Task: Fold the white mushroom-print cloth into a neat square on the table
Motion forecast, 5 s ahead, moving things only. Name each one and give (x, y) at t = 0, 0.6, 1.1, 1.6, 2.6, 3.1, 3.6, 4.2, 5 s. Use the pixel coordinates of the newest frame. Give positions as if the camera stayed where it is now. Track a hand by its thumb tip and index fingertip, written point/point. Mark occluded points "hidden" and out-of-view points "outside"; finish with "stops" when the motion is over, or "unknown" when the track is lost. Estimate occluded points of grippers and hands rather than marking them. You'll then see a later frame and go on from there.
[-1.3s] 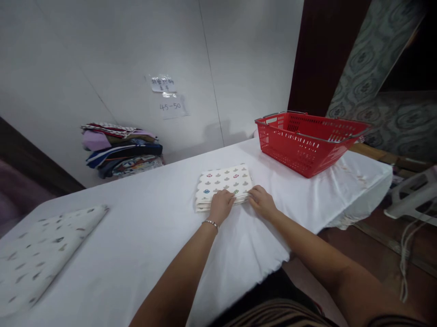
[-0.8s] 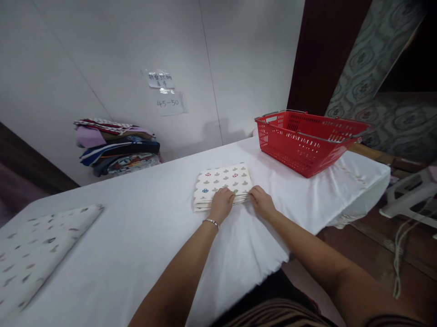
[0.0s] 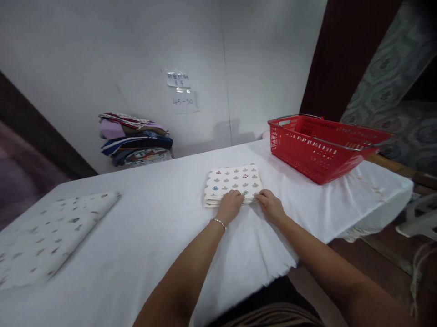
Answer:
left hand: (243, 199)/(243, 201) (209, 199)/(212, 198) (207, 200)/(211, 199) (208, 200)/(211, 201) (209, 203)/(212, 202) (207, 204)/(210, 201) (208, 203)/(211, 201) (210, 203)/(212, 198) (223, 199)/(225, 196)
right hand: (259, 199)/(253, 198) (260, 200)/(254, 198) (260, 200)/(253, 197) (259, 200)/(253, 196) (263, 194)/(260, 191) (264, 198)/(260, 194) (262, 199)/(260, 195) (259, 198)/(256, 191) (245, 195)/(243, 196)

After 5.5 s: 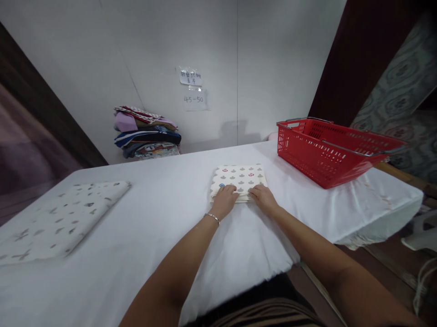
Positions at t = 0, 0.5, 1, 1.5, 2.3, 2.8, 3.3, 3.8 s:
left hand: (236, 196)/(237, 199) (240, 196)/(241, 198) (236, 198)/(240, 198) (236, 195)/(238, 197) (235, 196)/(238, 195) (224, 197)/(229, 196) (222, 199)/(229, 196) (223, 198)/(224, 198)

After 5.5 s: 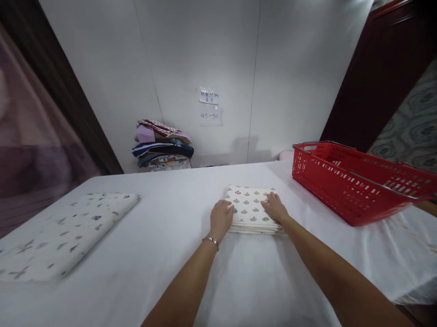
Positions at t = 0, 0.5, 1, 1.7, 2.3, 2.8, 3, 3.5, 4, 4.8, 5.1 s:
folded white mushroom-print cloth: (253, 209) (250, 209) (220, 214) stops
right hand: (264, 202)/(265, 195) (270, 207)/(274, 196) (241, 206)/(245, 195) (253, 223)/(255, 223) (254, 225)/(253, 222) (256, 227)/(253, 226) (256, 227)/(252, 225) (256, 228)/(252, 225) (247, 226)/(242, 226) (249, 225)/(244, 228) (247, 229)/(243, 229)

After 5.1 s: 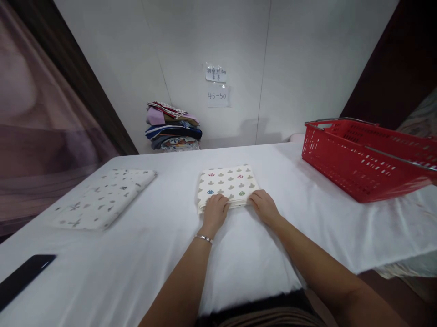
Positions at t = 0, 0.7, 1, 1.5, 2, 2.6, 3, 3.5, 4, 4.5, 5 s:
left hand: (229, 203)/(229, 204) (227, 200)/(229, 201) (228, 201)/(229, 202) (227, 203)/(229, 202) (227, 202)/(229, 202) (228, 203)/(230, 203) (228, 204)/(230, 204) (226, 204)/(228, 207) (203, 212)/(201, 204) (201, 210)/(202, 208) (202, 211)/(203, 203)
right hand: (252, 199)/(248, 200) (254, 198)/(248, 197) (255, 199)/(248, 198) (255, 200)/(249, 196) (257, 193)/(259, 191) (257, 195)/(259, 189) (252, 193)/(253, 187) (234, 204)/(234, 192) stops

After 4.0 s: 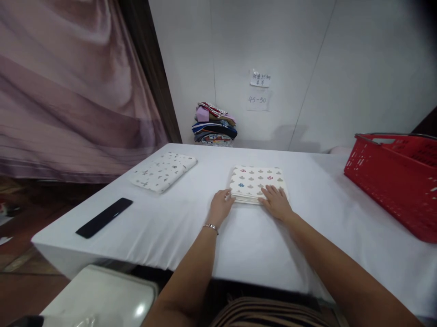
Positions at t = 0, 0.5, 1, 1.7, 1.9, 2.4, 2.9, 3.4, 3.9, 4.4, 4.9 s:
right hand: (261, 199)/(262, 190) (260, 201)/(260, 190) (260, 201)/(260, 190) (251, 194)/(248, 195) (242, 193)/(239, 194) (240, 194)/(239, 197) (240, 195)/(239, 197) (240, 197)/(239, 198) (262, 197)/(257, 195) (282, 192)/(287, 200) (283, 196)/(288, 200)

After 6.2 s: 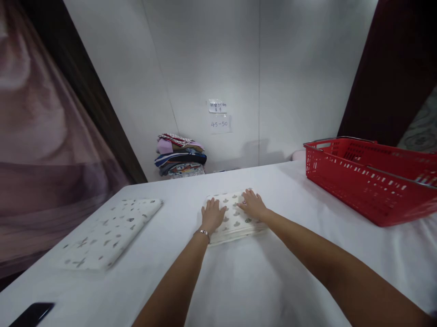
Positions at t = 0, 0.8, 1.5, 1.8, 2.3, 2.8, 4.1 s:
folded white mushroom-print cloth: (234, 216) (233, 217) (234, 216) (234, 216) (242, 206) (245, 209) (245, 213)
left hand: (224, 207)/(220, 202) (221, 203)/(216, 197) (209, 203)/(207, 213) unknown
right hand: (238, 204)/(242, 194) (240, 199)/(245, 191) (252, 201)/(259, 193) (253, 205)/(256, 195) (260, 194)/(268, 189) (265, 207)/(272, 198) (279, 222)/(275, 214)

